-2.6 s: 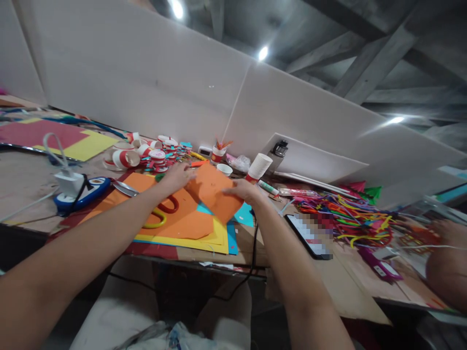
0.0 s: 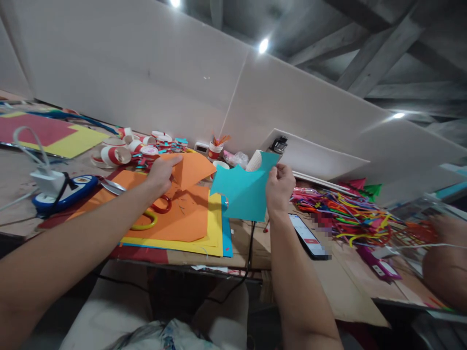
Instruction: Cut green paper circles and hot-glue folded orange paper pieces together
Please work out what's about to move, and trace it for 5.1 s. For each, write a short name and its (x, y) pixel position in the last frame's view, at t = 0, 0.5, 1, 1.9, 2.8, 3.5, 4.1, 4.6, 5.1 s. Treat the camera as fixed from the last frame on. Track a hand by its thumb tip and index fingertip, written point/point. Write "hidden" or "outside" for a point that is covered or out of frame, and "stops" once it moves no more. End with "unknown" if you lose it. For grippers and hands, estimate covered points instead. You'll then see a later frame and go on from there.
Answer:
small orange paper sheet: (191, 169) (191, 187) (193, 191) (194, 183) (194, 183) (194, 183) (194, 183) (194, 183) (193, 187)
teal paper with circular cutouts: (245, 192) (231, 202) (242, 189) (262, 196) (279, 256) (172, 262) (181, 259) (170, 257) (167, 258)
stack of large orange and yellow sheets: (171, 221) (171, 221) (171, 221) (171, 221) (168, 213) (166, 212) (169, 215) stops
left hand: (184, 157)/(182, 156) (194, 174)/(189, 170) (201, 189)/(185, 187) (203, 261)/(215, 236) (206, 204)/(200, 205) (206, 222)/(200, 226) (204, 195)/(204, 193) (210, 209)/(216, 200) (190, 184)/(186, 177)
right hand: (274, 166)/(272, 164) (239, 186)/(242, 176) (257, 178)/(260, 172) (276, 191)/(280, 187) (276, 244)/(274, 235) (186, 254)/(185, 251) (191, 268)/(191, 250) (181, 268)/(190, 254) (195, 212)/(197, 195)

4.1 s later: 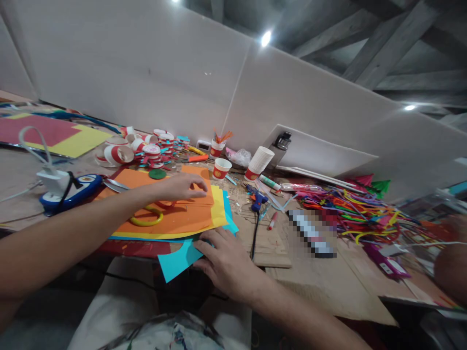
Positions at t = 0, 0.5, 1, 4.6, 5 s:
small orange paper sheet: (196, 180) (196, 180) (196, 185) (191, 213) (203, 171)
teal paper with circular cutouts: (184, 257) (174, 255) stops
left hand: (206, 193)/(206, 191) (212, 207)/(219, 198) (192, 182)/(189, 175) (176, 183)/(176, 182) (187, 156)/(185, 158)
right hand: (194, 265)/(194, 248) (185, 266)/(194, 251) (198, 210)/(199, 193) (233, 189)/(227, 189) (236, 179)/(223, 169)

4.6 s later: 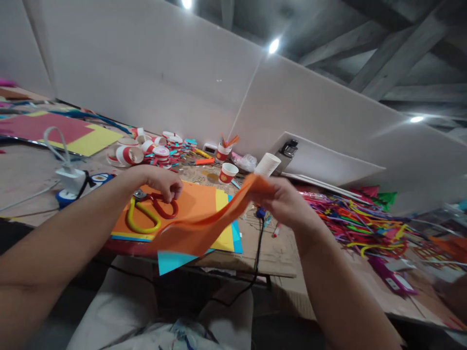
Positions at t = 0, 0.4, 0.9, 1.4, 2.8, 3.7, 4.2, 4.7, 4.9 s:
small orange paper sheet: (215, 222) (220, 179) (237, 188) (214, 198) (220, 189) (218, 190) (218, 191) (219, 196) (219, 196)
left hand: (185, 186)/(185, 185) (197, 160)/(195, 162) (201, 163)/(188, 181) (208, 165)/(216, 190) (219, 180)/(221, 177) (218, 179)/(221, 185) (219, 184)/(219, 189) (220, 187)/(215, 199) (220, 187)/(216, 199)
right hand: (246, 197)/(239, 196) (247, 186)/(235, 176) (266, 181)/(258, 164) (233, 201)/(221, 189) (257, 161)/(249, 162) (231, 176)/(230, 172) (238, 172)/(236, 169) (252, 169)/(247, 174) (253, 169)/(247, 175)

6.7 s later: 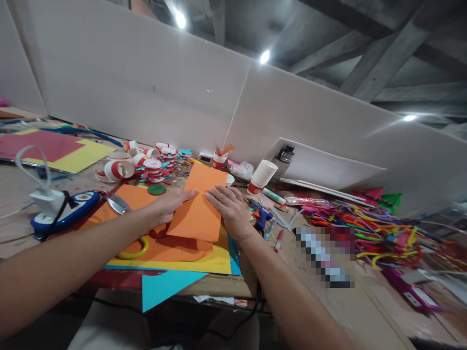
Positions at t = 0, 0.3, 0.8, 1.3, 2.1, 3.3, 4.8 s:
small orange paper sheet: (199, 202) (205, 198) (210, 209) (209, 214) (206, 220) (210, 219) (195, 216)
left hand: (202, 193)/(204, 192) (204, 191)/(204, 197) (209, 202)/(205, 214) unknown
right hand: (219, 204)/(203, 195) (238, 188)/(237, 174) (249, 178)/(240, 185) (259, 175)/(250, 179) (236, 186)/(235, 187) (235, 193)/(237, 198) (210, 229)/(207, 223)

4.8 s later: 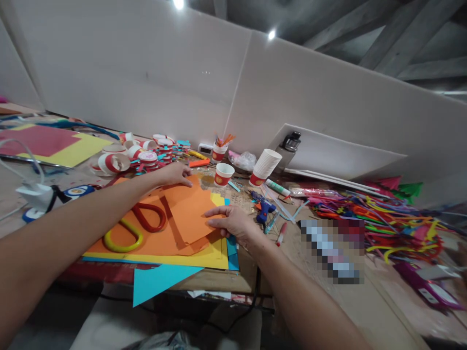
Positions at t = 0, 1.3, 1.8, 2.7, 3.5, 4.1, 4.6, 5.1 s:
small orange paper sheet: (192, 209) (195, 216) (192, 214) (194, 213) (196, 211) (199, 208) (201, 211) (200, 213)
left hand: (192, 185)/(188, 182) (193, 226)/(199, 220) (188, 238)/(199, 217) (187, 240)/(199, 218) (194, 247)/(203, 219) (192, 229)/(197, 228) (191, 235)/(201, 227) (192, 228)/(199, 221)
right hand: (207, 222)/(204, 216) (207, 221)/(204, 220) (206, 222)/(204, 220) (210, 219)/(206, 217) (211, 214)/(209, 214) (211, 214)/(210, 215) (225, 198)/(226, 210) (216, 231)/(206, 222)

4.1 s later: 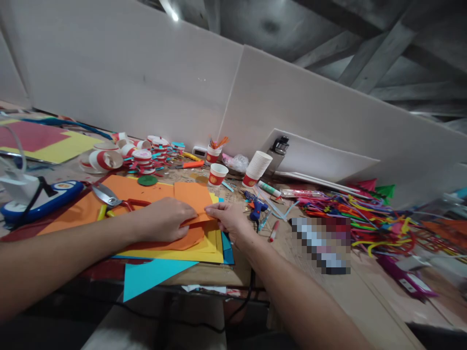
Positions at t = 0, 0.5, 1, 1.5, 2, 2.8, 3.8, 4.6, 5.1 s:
blue hot glue gun: (256, 207) (256, 207) (256, 207) (256, 207) (256, 207) (256, 207) (256, 207) (252, 202) (262, 196)
left hand: (186, 224)/(192, 224) (186, 230)/(196, 223) (187, 224)/(193, 217) (189, 216)/(188, 214) (188, 223)/(187, 221) (188, 219)/(191, 222) (177, 218)/(191, 218) (183, 213)/(188, 213) (188, 211)/(181, 213)
right hand: (206, 210)/(205, 211) (220, 193)/(221, 206) (211, 226)/(200, 218) (214, 217)/(206, 217) (214, 221)/(206, 222) (206, 225)/(202, 229) (200, 222)/(207, 222) (249, 207)/(262, 202) unknown

